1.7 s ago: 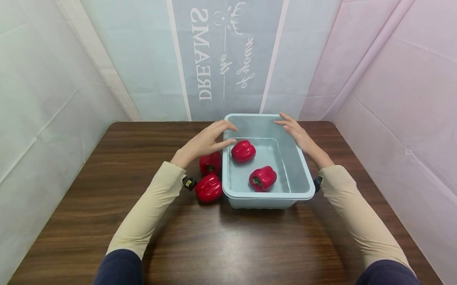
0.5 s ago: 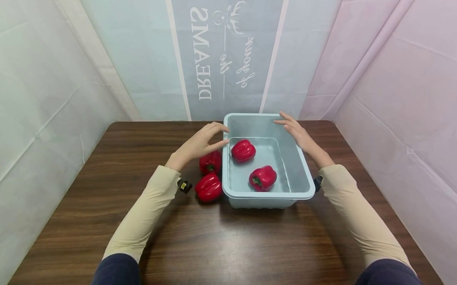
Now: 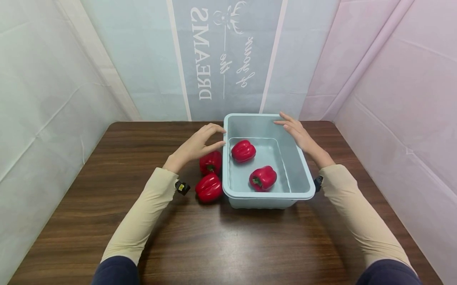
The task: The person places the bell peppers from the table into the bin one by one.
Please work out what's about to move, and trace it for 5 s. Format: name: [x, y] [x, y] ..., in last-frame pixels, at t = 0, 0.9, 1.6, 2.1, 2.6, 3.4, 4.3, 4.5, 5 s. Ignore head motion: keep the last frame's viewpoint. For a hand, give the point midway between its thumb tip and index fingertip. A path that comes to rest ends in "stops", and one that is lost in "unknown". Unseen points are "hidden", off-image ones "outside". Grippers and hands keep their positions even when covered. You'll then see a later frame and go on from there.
left hand: [228, 139] [223, 145] [222, 150] [221, 150] [220, 150] [219, 152] [217, 157] stops

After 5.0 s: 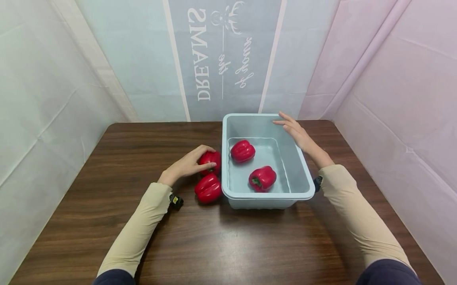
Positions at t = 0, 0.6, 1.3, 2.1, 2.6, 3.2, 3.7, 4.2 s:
red bell pepper: [210, 162] [210, 162] [210, 162] [210, 159] [209, 157] [208, 155] stops
left hand: [217, 160] [217, 160] [218, 161] [217, 157] [217, 153] stops

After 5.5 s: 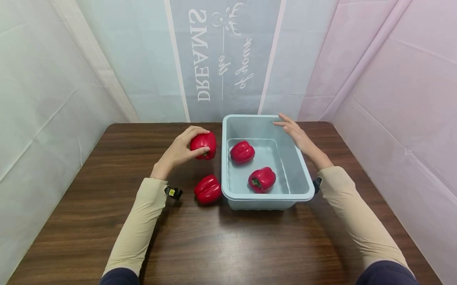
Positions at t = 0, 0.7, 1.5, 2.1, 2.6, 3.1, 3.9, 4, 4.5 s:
red bell pepper: [204, 146] [203, 140] [206, 142] [209, 139] [209, 138] [210, 136] [212, 135] stops
left hand: [211, 142] [211, 137] [214, 138] [217, 135] [218, 134] [218, 132] [221, 131] stops

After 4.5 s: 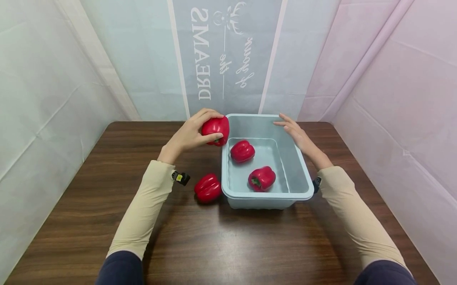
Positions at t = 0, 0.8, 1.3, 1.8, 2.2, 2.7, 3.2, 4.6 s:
red bell pepper: [215, 131] [221, 125] [224, 125] [228, 127] [230, 128] [232, 127] [234, 127] [242, 134]
left hand: [225, 127] [230, 123] [233, 124] [237, 126] [239, 127] [241, 126] [244, 126] [252, 133]

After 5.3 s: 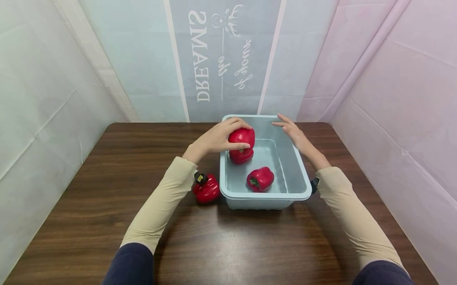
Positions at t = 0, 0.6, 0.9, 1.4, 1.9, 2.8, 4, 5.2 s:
red bell pepper: [241, 140] [244, 141] [245, 142] [246, 143] [245, 167] stops
left hand: [253, 139] [255, 140] [256, 142] [257, 142] [257, 138] [250, 138] [243, 138] [235, 141]

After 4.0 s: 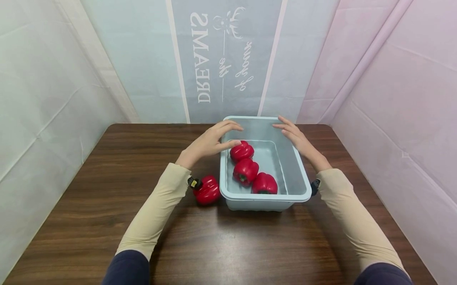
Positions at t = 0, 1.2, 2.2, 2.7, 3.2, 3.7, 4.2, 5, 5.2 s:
left hand: [244, 138] [235, 142] [232, 141] [230, 140] [227, 143] [226, 146] [225, 147] [223, 149] [222, 150]

